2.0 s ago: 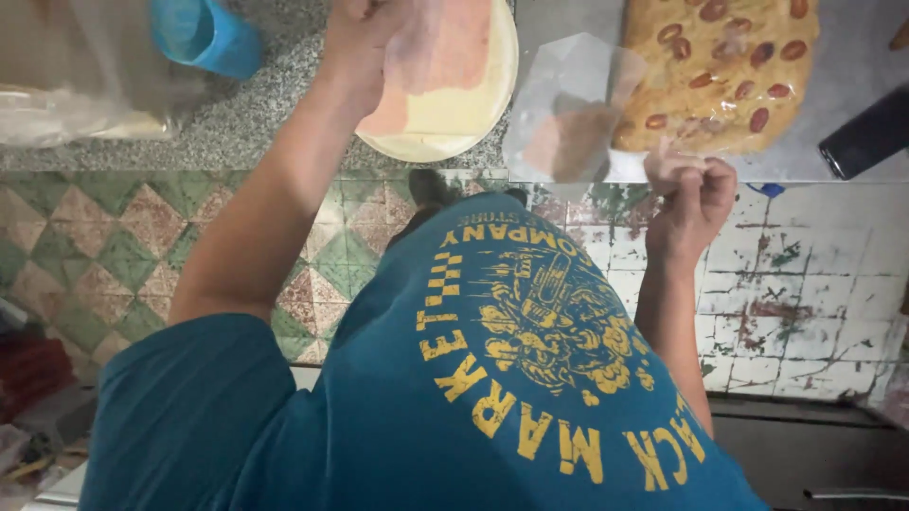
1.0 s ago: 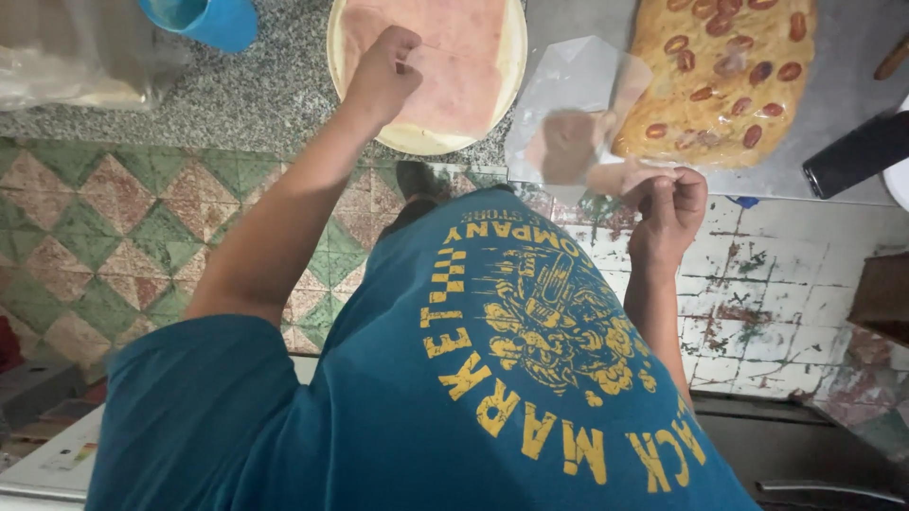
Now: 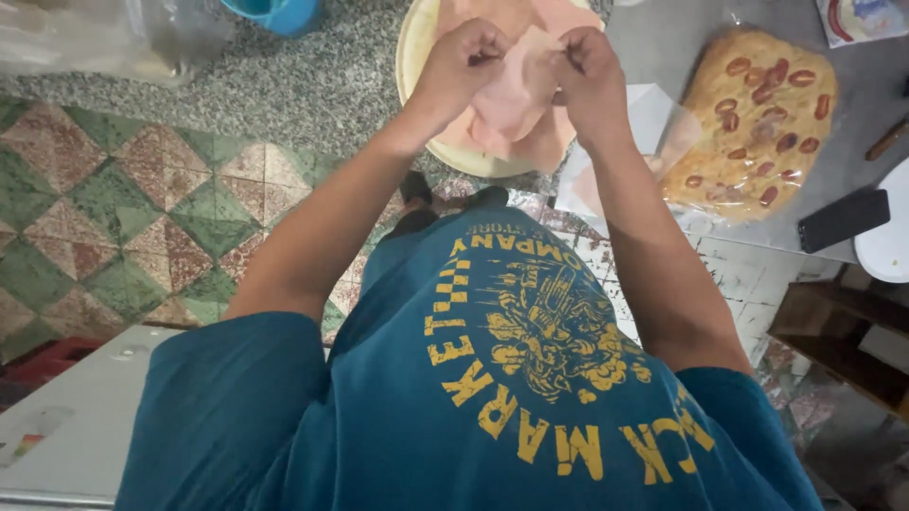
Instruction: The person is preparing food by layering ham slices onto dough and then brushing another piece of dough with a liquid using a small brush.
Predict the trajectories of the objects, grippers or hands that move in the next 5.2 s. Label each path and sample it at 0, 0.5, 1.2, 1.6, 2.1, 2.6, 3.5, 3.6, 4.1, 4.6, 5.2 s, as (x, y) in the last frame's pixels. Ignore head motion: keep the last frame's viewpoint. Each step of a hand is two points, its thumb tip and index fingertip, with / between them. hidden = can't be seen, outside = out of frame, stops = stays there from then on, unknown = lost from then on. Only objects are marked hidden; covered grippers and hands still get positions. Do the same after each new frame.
pink ham slice: (517, 88) (532, 67) (527, 42) stops
small pink ham slice: hidden hidden (608, 179) (662, 167) (644, 164) (528, 83) (520, 117) (522, 118) (532, 112) (526, 100) (519, 88)
translucent plastic sheet: (639, 136) (639, 136) (615, 154) (648, 142) (653, 160) (644, 138) (635, 137) stops
left hand: (492, 65)/(502, 54) (481, 25)/(511, 5) (560, 148)/(580, 153) (657, 201)/(649, 186) (639, 176)/(644, 177) (540, 60)/(528, 47) (498, 130)/(514, 129) (513, 158)/(534, 131) (525, 108)/(537, 106) (524, 94)/(520, 100) (524, 130)/(520, 114)
right hand: (555, 58)/(564, 51) (580, 19)/outside (614, 215)/(617, 215) (631, 195)/(641, 196) (642, 190)/(647, 181) (674, 202)/(687, 196) (646, 208)/(644, 198) (647, 212)/(642, 208) (640, 235)/(649, 218) (629, 239)/(637, 223) (615, 242)/(621, 229)

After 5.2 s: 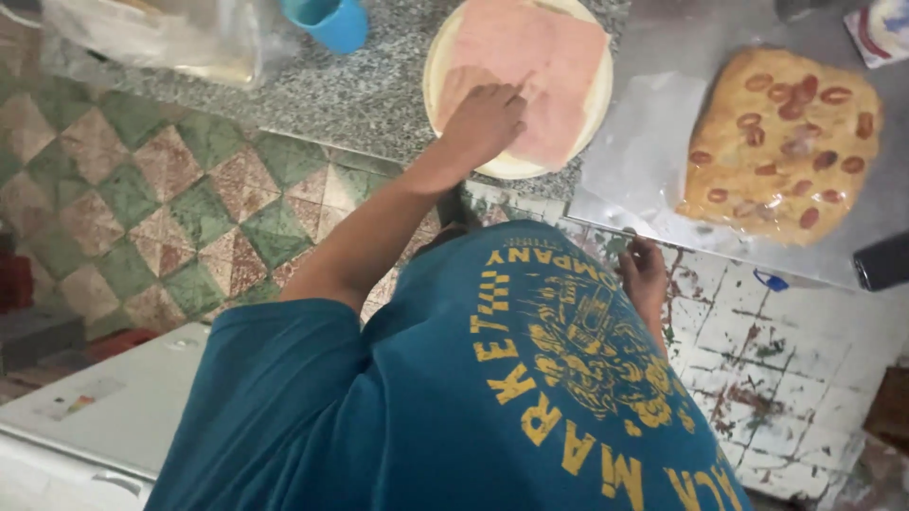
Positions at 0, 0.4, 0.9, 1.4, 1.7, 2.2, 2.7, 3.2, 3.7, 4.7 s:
small pink ham slice: (523, 88) (525, 93) (531, 102) (509, 97) (488, 93) (476, 88) (479, 90) (475, 95) (500, 108) (507, 106)
left hand: (523, 123)/(521, 110) (500, 111)/(511, 101) (510, 105)/(526, 97) (508, 86)/(510, 91) (493, 61)/(493, 76) (461, 69)/(476, 68) (468, 91)/(457, 93) (463, 77)/(454, 91) (491, 132)/(492, 126) (475, 133)/(504, 100)
right hand: (624, 252)/(633, 240) (618, 255)/(625, 242) (618, 249)/(622, 240) (604, 200)/(608, 184) (541, 130)/(539, 109) (508, 122)/(516, 102) (502, 144)/(509, 125) (492, 127)/(495, 113) (506, 85)/(508, 94) (511, 170)/(524, 135)

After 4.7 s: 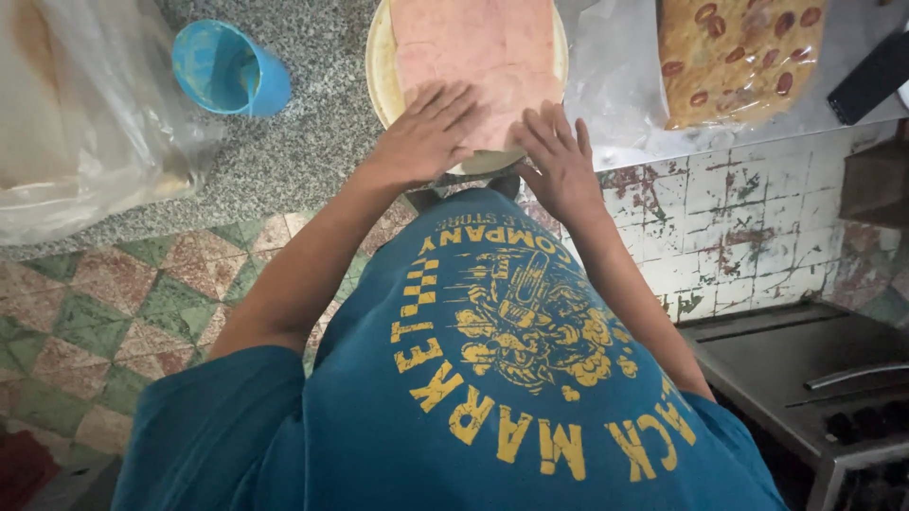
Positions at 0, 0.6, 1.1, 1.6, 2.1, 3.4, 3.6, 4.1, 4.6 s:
blue plastic cup: (230, 70) (230, 70) (230, 70) (230, 70) (230, 70) (266, 15) outside outside outside
thin square sheet of white bread: hidden hidden hidden hidden hidden (34, 110) (34, 110) (34, 110) (57, 63)
translucent plastic sheet: (615, 74) (615, 74) (615, 74) (608, 94) (634, 89) outside stops
left hand: (476, 152)/(487, 105) (445, 81)/(453, 82) (424, 81)/(458, 51) (483, 118)/(498, 78) (659, 84)/(682, 63) (291, 52)/(224, 29) outside (20, 196)/outside outside
right hand: (517, 166)/(517, 128) (557, 177)/(555, 150) (588, 153)/(602, 119) (608, 138)/(608, 131) (670, 81)/(678, 70) (578, 174)/(578, 146) (568, 177)/(566, 151) (446, 193)/(444, 156) (405, 199)/(385, 176)

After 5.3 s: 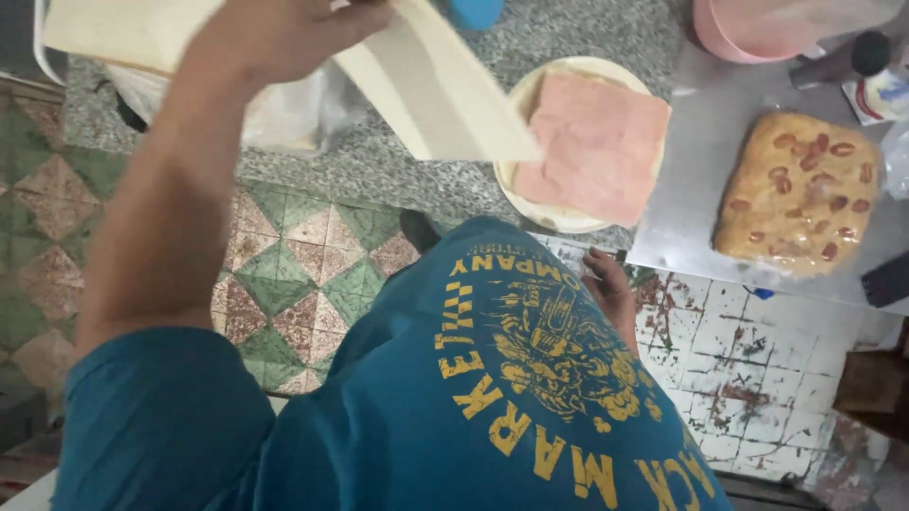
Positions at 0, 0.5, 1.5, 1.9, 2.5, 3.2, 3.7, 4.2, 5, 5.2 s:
blue plastic cup: (476, 11) (476, 11) outside (447, 1) (418, 104) (397, 154) (349, 179) (329, 187) stops
small blue pastry brush: hidden hidden hidden (473, 38) (451, 95) (458, 142) (451, 77) (399, 75) (397, 92) (405, 68)
thin square sheet of white bread: (433, 88) (405, 126) (438, 117) stops
left hand: (384, 12)/outside (345, 145)/(367, 138) outside outside (370, 64)/(400, 56) (339, 146)/(376, 117) (296, 175)/(333, 157) (271, 171)/(316, 154) stops
right hand: (584, 280)/(588, 260) (617, 300)/(621, 279) outside (488, 13)/outside (433, 100)/(431, 92) (497, 126)/(482, 126) (472, 77)/(481, 74) (419, 99)/(412, 87) (414, 133)/(409, 120) (427, 107)/(416, 88)

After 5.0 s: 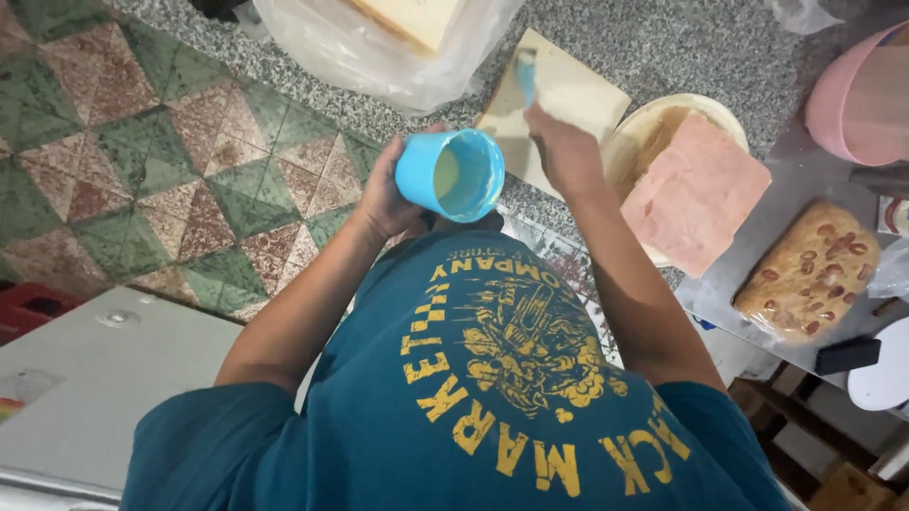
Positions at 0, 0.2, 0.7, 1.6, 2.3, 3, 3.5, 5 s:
blue plastic cup: (449, 175) (447, 174) (466, 165) (472, 168) (423, 189) (413, 190) (408, 197) (420, 188)
small blue pastry brush: (528, 82) (553, 63) (589, 155) (588, 140) (532, 103) (533, 114) (523, 174) (507, 158)
left hand: (400, 135)/(439, 124) (396, 138)/(434, 125) (414, 134)/(451, 118) (420, 147)/(455, 131) (366, 173)/(397, 151) (358, 181)/(391, 158) (348, 182)/(389, 154) (367, 175)/(396, 152)
right hand: (531, 132)/(528, 115) (558, 112)/(554, 88) (629, 157)/(615, 152) (631, 142)/(623, 136) (550, 140)/(544, 122) (579, 97)/(567, 96) (553, 192)/(539, 178) (541, 187)/(528, 175)

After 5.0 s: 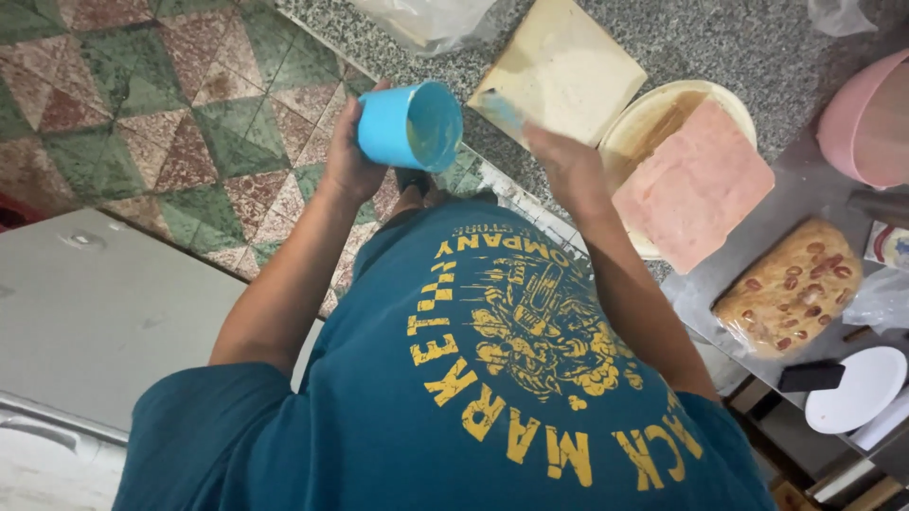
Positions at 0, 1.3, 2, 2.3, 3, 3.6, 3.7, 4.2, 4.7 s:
blue plastic cup: (409, 126) (402, 124) (440, 117) (458, 113) (435, 112) (429, 105) (431, 105) (425, 97) (423, 91)
small blue pastry brush: (506, 112) (533, 140) (483, 116) (514, 114) (626, 61) (631, 58) (618, 41) (582, 56) (540, 71)
left hand: (352, 98)/(388, 84) (341, 95)/(381, 80) (388, 75)/(425, 68) (412, 70)/(443, 61) (382, 72)/(420, 64) (376, 61)/(414, 53) (380, 61)/(416, 55) (373, 49)/(411, 47) (369, 41)/(406, 37)
right hand: (537, 149)/(526, 134) (562, 149)/(552, 149) (516, 133)/(493, 110) (510, 114)/(497, 117) (662, 77)/(655, 69) (667, 78)/(657, 69) (653, 54)/(651, 52) (583, 114)/(584, 80) (537, 127)/(534, 106)

